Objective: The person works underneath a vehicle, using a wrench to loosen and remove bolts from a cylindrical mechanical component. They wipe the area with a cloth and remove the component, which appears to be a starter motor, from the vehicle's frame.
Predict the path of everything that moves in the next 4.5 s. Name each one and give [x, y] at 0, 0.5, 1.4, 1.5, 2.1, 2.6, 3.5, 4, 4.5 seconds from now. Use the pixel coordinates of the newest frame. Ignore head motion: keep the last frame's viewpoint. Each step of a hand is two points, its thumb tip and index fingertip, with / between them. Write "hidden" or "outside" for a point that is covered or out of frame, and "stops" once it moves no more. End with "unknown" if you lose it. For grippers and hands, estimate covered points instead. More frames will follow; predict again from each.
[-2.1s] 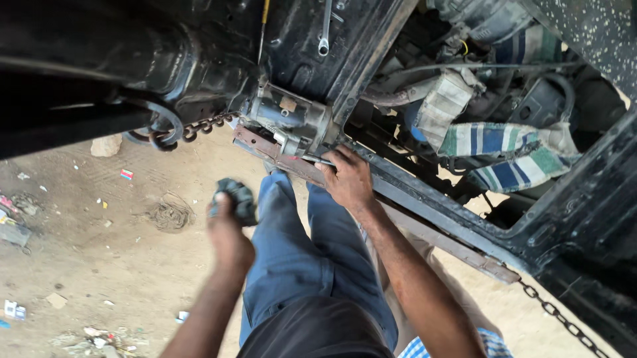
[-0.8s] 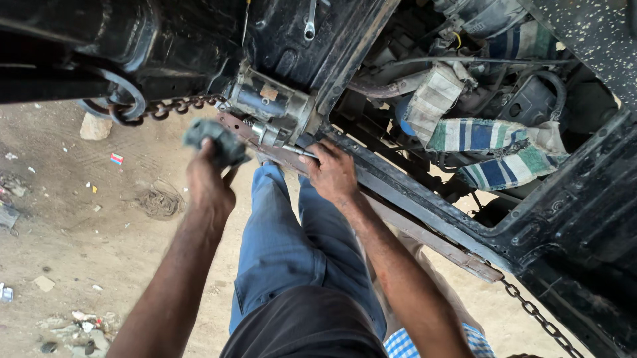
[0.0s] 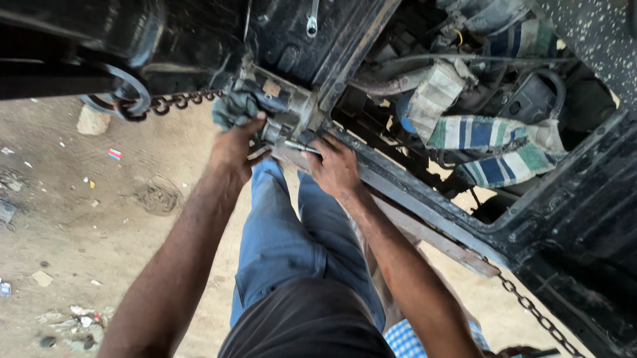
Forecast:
green checked rag: [235, 109] [237, 100] [250, 122] [252, 121] [252, 120] [251, 119] [250, 118] [261, 126] [259, 120]
slim tubular socket wrench: [303, 147] [301, 145] [300, 144] [301, 144] [300, 143] [296, 144] [303, 142] [299, 138] [317, 142]
starter motor: [277, 99] [277, 99] [277, 99] [277, 99] [277, 99] [278, 91] [274, 87] [285, 85] [289, 80]
small silver plunger: [272, 130] [272, 130] [272, 130] [272, 130] [268, 128] [267, 124] [267, 120] [275, 117] [278, 109]
left hand: [263, 118]/[264, 121] [244, 132]/[224, 119] [247, 123]/[249, 117] [253, 115]/[245, 112] [260, 110]/[250, 108] [259, 108]/[243, 103] [247, 102]/[232, 108] [259, 105]/[245, 102] [243, 112]/[247, 108]
right hand: [303, 150]/[311, 146] [302, 149]/[310, 144] [301, 148]/[310, 143] [301, 148]/[310, 143] [303, 147]/[310, 143] [302, 150]/[308, 145] [286, 149]/[290, 149] [281, 137]/[284, 138] [298, 138]/[297, 138]

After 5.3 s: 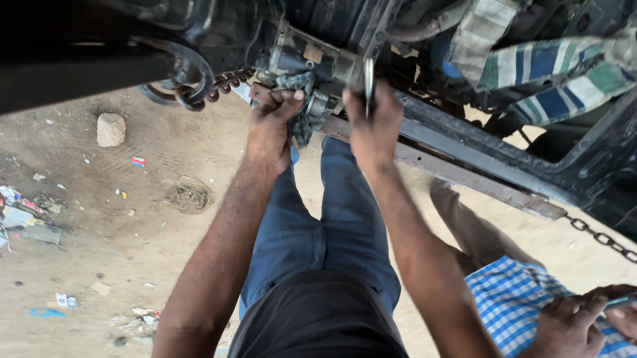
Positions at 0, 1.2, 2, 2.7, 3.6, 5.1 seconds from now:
green checked rag: [301, 107] [276, 126] [320, 141] [312, 135] [319, 140] [332, 132]
slim tubular socket wrench: [368, 85] [349, 135] [372, 108] [360, 111] [363, 117] [367, 115]
starter motor: [317, 65] [325, 88] [322, 87] [322, 90] [323, 84] [322, 73]
small silver plunger: [317, 103] hidden [331, 126] hidden [318, 118] hidden
left hand: [299, 94]/[292, 97] [335, 135]/[326, 116] [317, 125]/[319, 126] [315, 123]/[316, 115] [305, 114]/[320, 111] [319, 111]/[338, 107]
right hand: [347, 93]/[353, 91] [334, 144]/[362, 115] [331, 112]/[361, 94] [326, 115]/[364, 104] [347, 120]/[355, 109] [354, 123]/[382, 97]

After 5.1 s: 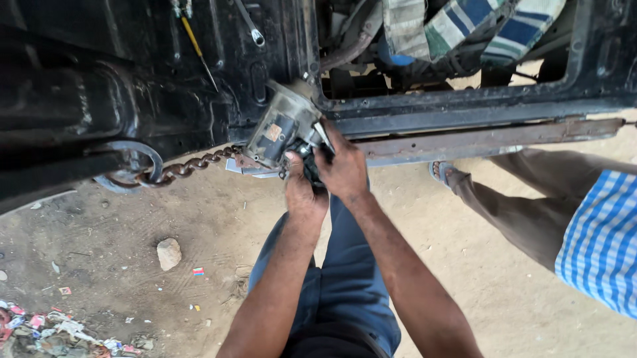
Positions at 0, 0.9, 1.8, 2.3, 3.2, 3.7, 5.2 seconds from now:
green checked rag: [311, 167] [337, 311] outside [199, 257] [220, 259] [201, 340] [240, 191]
slim tubular socket wrench: [324, 137] [393, 294] [271, 232] [240, 217] [225, 202] outside [262, 153]
starter motor: [283, 127] [258, 134] stops
small silver plunger: hidden [361, 324] [218, 295] [172, 286] [208, 275] outside [203, 153]
left hand: [289, 156]/[304, 145] [314, 307]/[343, 296] outside [187, 293]/[198, 277] [209, 272]/[216, 264] [196, 357]/[204, 340] [221, 170]/[229, 156]
right hand: [318, 149]/[326, 117] [378, 314]/[376, 314] outside [235, 227]/[236, 225] [219, 204]/[220, 204] outside [241, 183]/[247, 141]

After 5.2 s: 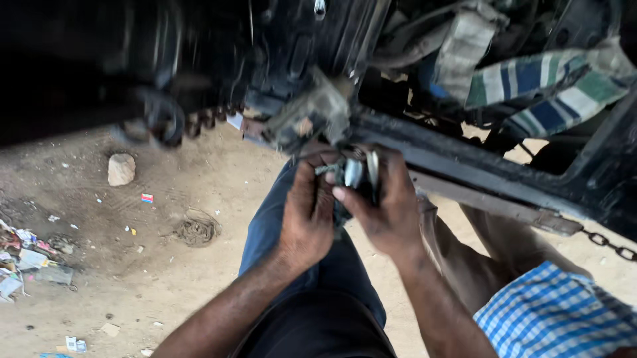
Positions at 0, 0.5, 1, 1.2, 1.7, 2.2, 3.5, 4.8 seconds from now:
green checked rag: [338, 199] [301, 79] outside outside outside outside [474, 105] [352, 91]
slim tubular socket wrench: [373, 171] outside outside [433, 90] [430, 150] [428, 142] [417, 145] hidden
small silver plunger: [352, 173] [317, 37] outside stops
cylindrical metal solenoid: hidden outside outside outside outside outside hidden [363, 80]
left hand: [329, 172]/[339, 158] [269, 67]/[272, 46] outside outside outside outside [393, 146]/[432, 110] [360, 122]/[345, 64]
right hand: [339, 190]/[362, 152] outside outside/[370, 4] [412, 90]/[412, 98] [411, 147]/[411, 152] [408, 141]/[409, 144] [398, 148]/[400, 148] [367, 130]/[375, 85]

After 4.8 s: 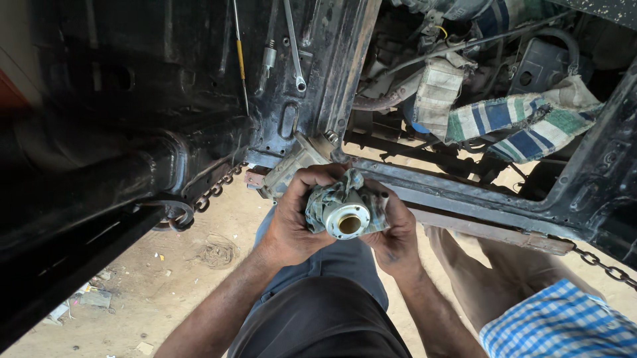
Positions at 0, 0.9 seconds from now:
green checked rag: [343, 199] [300, 95]
cylindrical metal solenoid: [347, 219] [267, 68]
left hand: [352, 230]/[334, 184] [284, 87]/[258, 83]
right hand: [359, 230]/[364, 184] [347, 156]/[361, 159]

